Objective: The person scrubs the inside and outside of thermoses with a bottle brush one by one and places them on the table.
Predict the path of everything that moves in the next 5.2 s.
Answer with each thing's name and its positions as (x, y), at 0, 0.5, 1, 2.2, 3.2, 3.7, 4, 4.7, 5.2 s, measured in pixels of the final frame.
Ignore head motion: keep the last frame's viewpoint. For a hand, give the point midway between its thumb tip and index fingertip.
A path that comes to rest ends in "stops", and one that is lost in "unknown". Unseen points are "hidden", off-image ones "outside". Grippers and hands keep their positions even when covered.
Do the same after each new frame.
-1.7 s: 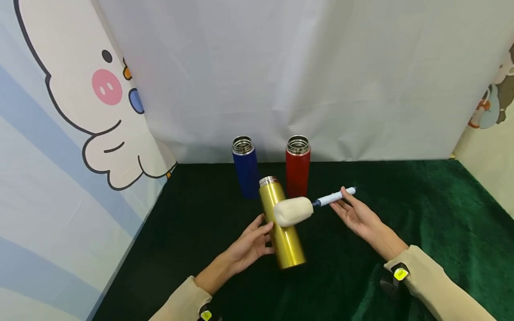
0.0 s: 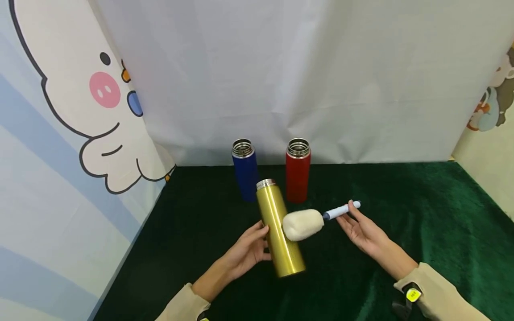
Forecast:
gold thermos: (280, 228) (276, 235) (260, 216) (262, 215) (259, 223) (229, 201) (211, 182) (209, 173) (209, 173)
sponge bottle brush with light blue handle: (324, 218) (321, 196) (335, 228) (333, 230) (325, 241) (328, 234) (340, 225) (350, 216) (356, 213)
left hand: (269, 219) (268, 223) (252, 208) (255, 207) (251, 215) (225, 197) (210, 180) (209, 171) (213, 193)
right hand: (341, 200) (343, 194) (353, 206) (351, 197) (341, 206) (349, 204) (362, 206) (373, 203) (377, 202)

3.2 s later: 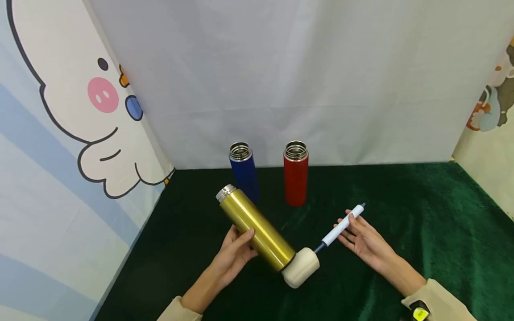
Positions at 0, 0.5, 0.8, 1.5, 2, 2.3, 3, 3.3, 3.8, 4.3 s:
gold thermos: (256, 227) (226, 205) (208, 186) (207, 176) stops
blue thermos: (245, 173) (245, 173) (245, 173) (245, 173) (245, 173) (245, 173) (246, 180) (263, 202) (287, 223) (287, 224)
sponge bottle brush with light blue handle: (324, 244) (327, 237) (339, 228) (349, 218) (355, 216) (358, 213) (367, 213) (367, 201) (347, 158) (311, 140)
left hand: (249, 218) (223, 200) (208, 183) (208, 174) (211, 196) (231, 190) (243, 176) (258, 196) (281, 213) (281, 214)
right hand: (340, 209) (347, 207) (361, 208) (372, 206) (376, 205) (381, 203) (389, 203) (390, 192) (378, 134) (315, 99)

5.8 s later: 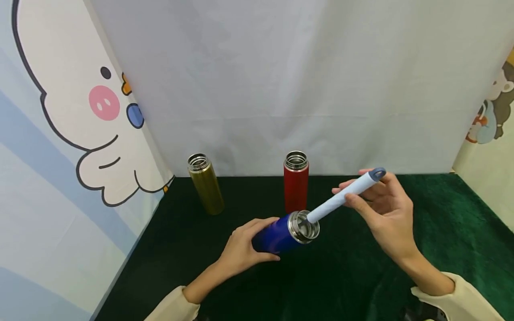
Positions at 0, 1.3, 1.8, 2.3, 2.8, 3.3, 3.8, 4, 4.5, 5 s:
sponge bottle brush with light blue handle: (324, 210) (339, 222) (317, 234) (350, 219) (330, 230) (318, 226) (330, 218) (315, 231) (327, 220) (340, 218)
right hand: (341, 183) (361, 200) (327, 218) (378, 194) (350, 212) (339, 206) (357, 197) (329, 216) (355, 196) (370, 196)

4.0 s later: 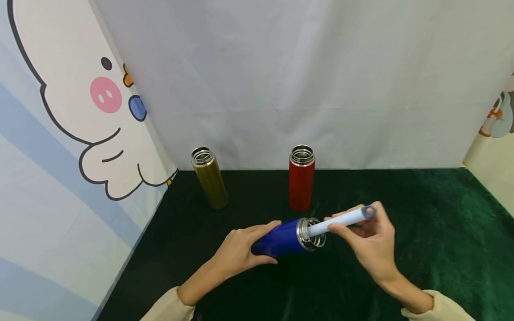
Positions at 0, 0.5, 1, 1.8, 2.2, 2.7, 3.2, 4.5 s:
blue thermos: (287, 238) (284, 231) (287, 233) (283, 232) (283, 234) (284, 233) (287, 234) (282, 228)
sponge bottle brush with light blue handle: (321, 228) (334, 218) (348, 216) (339, 216) (318, 229) (353, 211) (343, 213) (346, 198)
right hand: (336, 214) (364, 193) (380, 194) (367, 196) (325, 217) (384, 185) (368, 186) (375, 170)

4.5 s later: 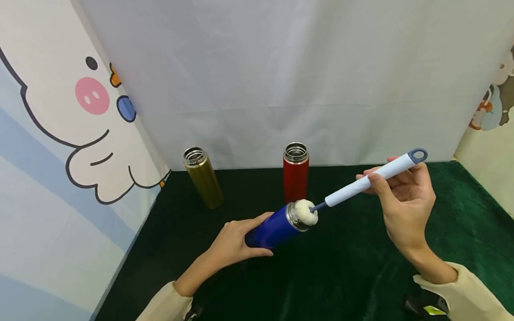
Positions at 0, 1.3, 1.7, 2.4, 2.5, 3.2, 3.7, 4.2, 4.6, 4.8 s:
blue thermos: (278, 226) (278, 225) (276, 227) (275, 227) (274, 226) (280, 222) (285, 234) (281, 225) (287, 233) (289, 235)
sponge bottle brush with light blue handle: (341, 195) (321, 203) (345, 193) (397, 176) (403, 173) (383, 199) (370, 187) (393, 193) (382, 198) (379, 191)
right hand: (368, 167) (331, 185) (368, 166) (422, 152) (427, 153) (404, 173) (401, 168) (413, 173) (410, 175) (408, 171)

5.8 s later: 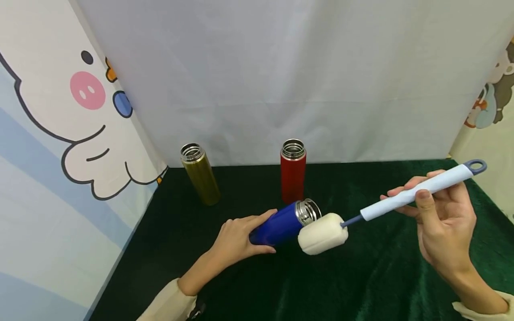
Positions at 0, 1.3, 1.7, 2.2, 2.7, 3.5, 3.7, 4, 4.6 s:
blue thermos: (284, 224) (276, 219) (270, 220) (280, 227) (268, 214) (275, 228) (275, 230) (267, 227) (272, 226)
sponge bottle brush with light blue handle: (385, 206) (385, 192) (360, 188) (335, 185) (328, 233) (310, 181) (311, 188) (312, 212) (315, 227)
left hand: (271, 226) (267, 221) (266, 216) (272, 222) (261, 212) (264, 221) (264, 221) (260, 217) (259, 213)
right hand: (407, 180) (406, 179) (387, 176) (358, 180) (343, 208) (335, 180) (334, 188) (334, 200) (330, 199)

